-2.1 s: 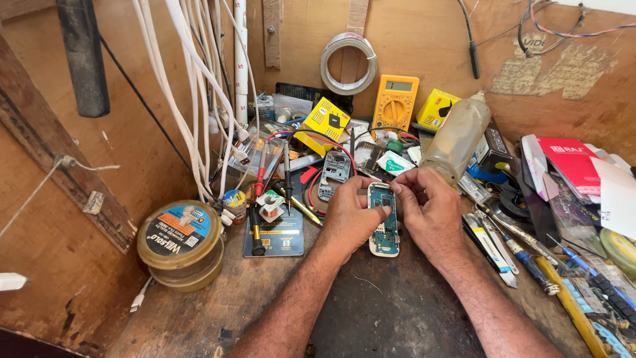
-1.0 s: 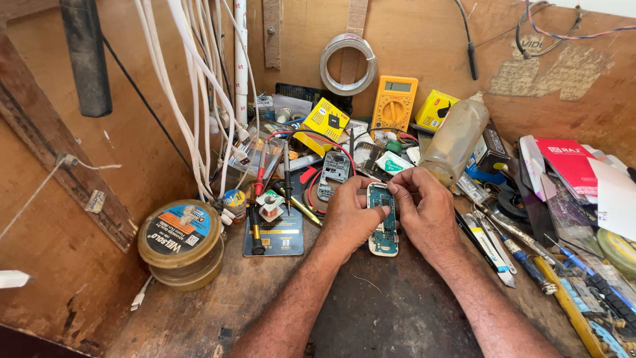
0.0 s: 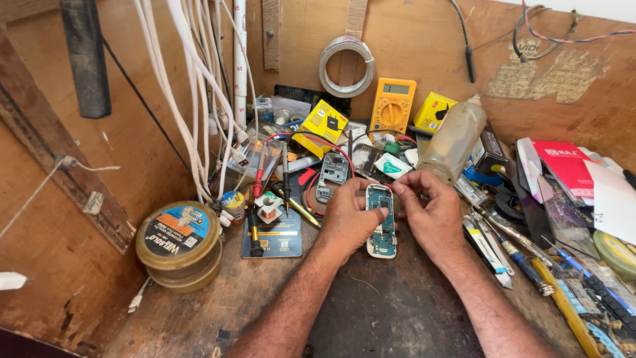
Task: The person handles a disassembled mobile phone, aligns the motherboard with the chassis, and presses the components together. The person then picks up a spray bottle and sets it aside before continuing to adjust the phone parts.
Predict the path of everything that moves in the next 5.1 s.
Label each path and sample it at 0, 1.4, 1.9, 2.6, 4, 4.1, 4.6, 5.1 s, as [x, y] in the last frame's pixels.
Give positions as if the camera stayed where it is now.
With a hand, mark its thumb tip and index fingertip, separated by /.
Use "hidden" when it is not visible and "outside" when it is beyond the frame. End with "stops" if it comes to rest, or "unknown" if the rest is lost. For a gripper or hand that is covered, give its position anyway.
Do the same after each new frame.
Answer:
opened white phone with teal motherboard: [381, 221] [381, 223] [381, 222] [380, 223] [364, 184] stops
left hand: [386, 211]/[381, 187] [387, 212]/[381, 191] [385, 211]/[381, 195] [386, 210]/[383, 194] [360, 183]/[345, 160] [360, 184]/[343, 156] stops
right hand: [398, 188]/[397, 186] [391, 187]/[394, 196] [394, 188]/[392, 196] [403, 183]/[392, 192] [401, 195]/[391, 185] [398, 196]/[391, 185] [400, 197]/[391, 189] [395, 206]/[389, 189]

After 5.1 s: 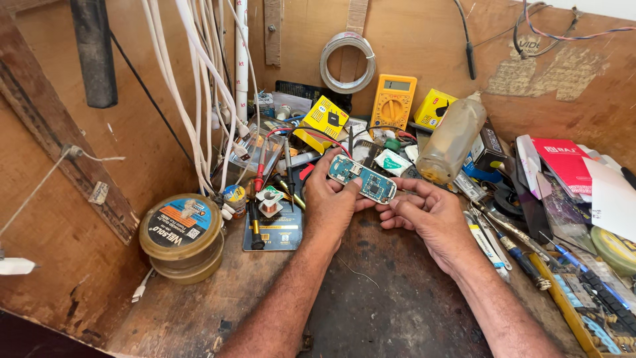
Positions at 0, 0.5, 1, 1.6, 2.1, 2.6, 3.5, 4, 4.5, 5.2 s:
opened white phone with teal motherboard: [362, 179] [363, 179] [363, 179] [367, 174] [368, 173] [368, 174] [366, 174] [380, 192] [390, 224] [391, 225]
left hand: [358, 179]/[343, 148] [358, 180]/[344, 149] [358, 180]/[344, 148] [363, 181]/[350, 138] [366, 178]/[353, 135] [366, 180]/[354, 136] [364, 178]/[350, 138] [383, 181]/[375, 183] [389, 205]/[386, 193] [390, 207]/[388, 189]
right hand: [395, 201]/[390, 183] [394, 201]/[389, 185] [394, 202]/[390, 185] [394, 199]/[389, 182] [394, 199]/[390, 182] [395, 199]/[390, 182] [395, 200]/[391, 183] [417, 182]/[409, 173] [408, 188]/[401, 187] [406, 191]/[400, 187]

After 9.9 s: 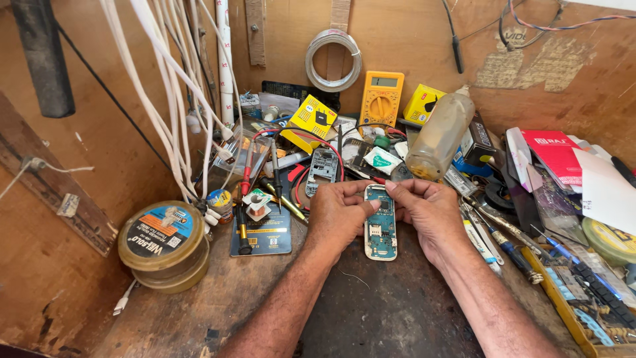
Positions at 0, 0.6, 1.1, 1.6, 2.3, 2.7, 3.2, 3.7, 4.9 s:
opened white phone with teal motherboard: [380, 223] [380, 223] [374, 207] [374, 210] [373, 212] [373, 210] [374, 209] [376, 204] [376, 204]
left hand: [379, 204]/[378, 185] [378, 204]/[379, 187] [364, 187]/[361, 175] [358, 179]/[361, 176] [358, 181]/[361, 179] [363, 183]/[362, 177] [367, 192]/[361, 178] [366, 185]/[357, 173] [362, 180]/[364, 177]
right hand: [389, 184]/[388, 188] [389, 183]/[388, 192] [382, 198]/[380, 192] [377, 201]/[376, 194] [377, 204]/[375, 196] [378, 201]/[378, 195] [409, 189]/[409, 184] [478, 222]/[474, 212] [462, 211]/[475, 199]

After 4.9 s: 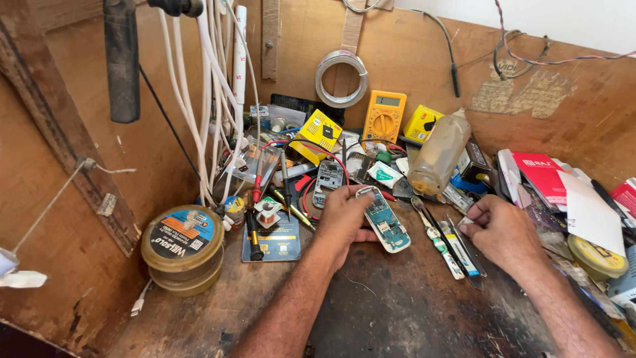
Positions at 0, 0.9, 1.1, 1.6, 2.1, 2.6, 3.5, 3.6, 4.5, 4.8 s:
opened white phone with teal motherboard: [383, 219] [376, 194] [375, 189] [370, 196] [375, 192] [375, 196] [381, 211] [382, 208] [372, 207] [370, 206]
small white square phone part: [465, 222] [423, 195] [416, 204] [394, 216] [387, 214] [390, 214] [408, 203] [417, 202] [396, 209] [391, 211]
left hand: [370, 195]/[371, 192] [356, 186]/[339, 176] [367, 196]/[367, 188] [383, 210]/[364, 192] [383, 211]/[363, 192] [376, 196]/[372, 192] [378, 205]/[374, 200] [376, 200]/[372, 195] [368, 210]/[351, 185] [368, 208]/[362, 182]
right hand: [462, 229]/[474, 219] [429, 192]/[427, 181] [420, 201]/[416, 190] [400, 217]/[395, 204] [394, 220]/[389, 207] [399, 219]/[397, 206] [418, 205]/[418, 192] [423, 205]/[423, 189] [400, 211]/[398, 195] [391, 223]/[394, 202]

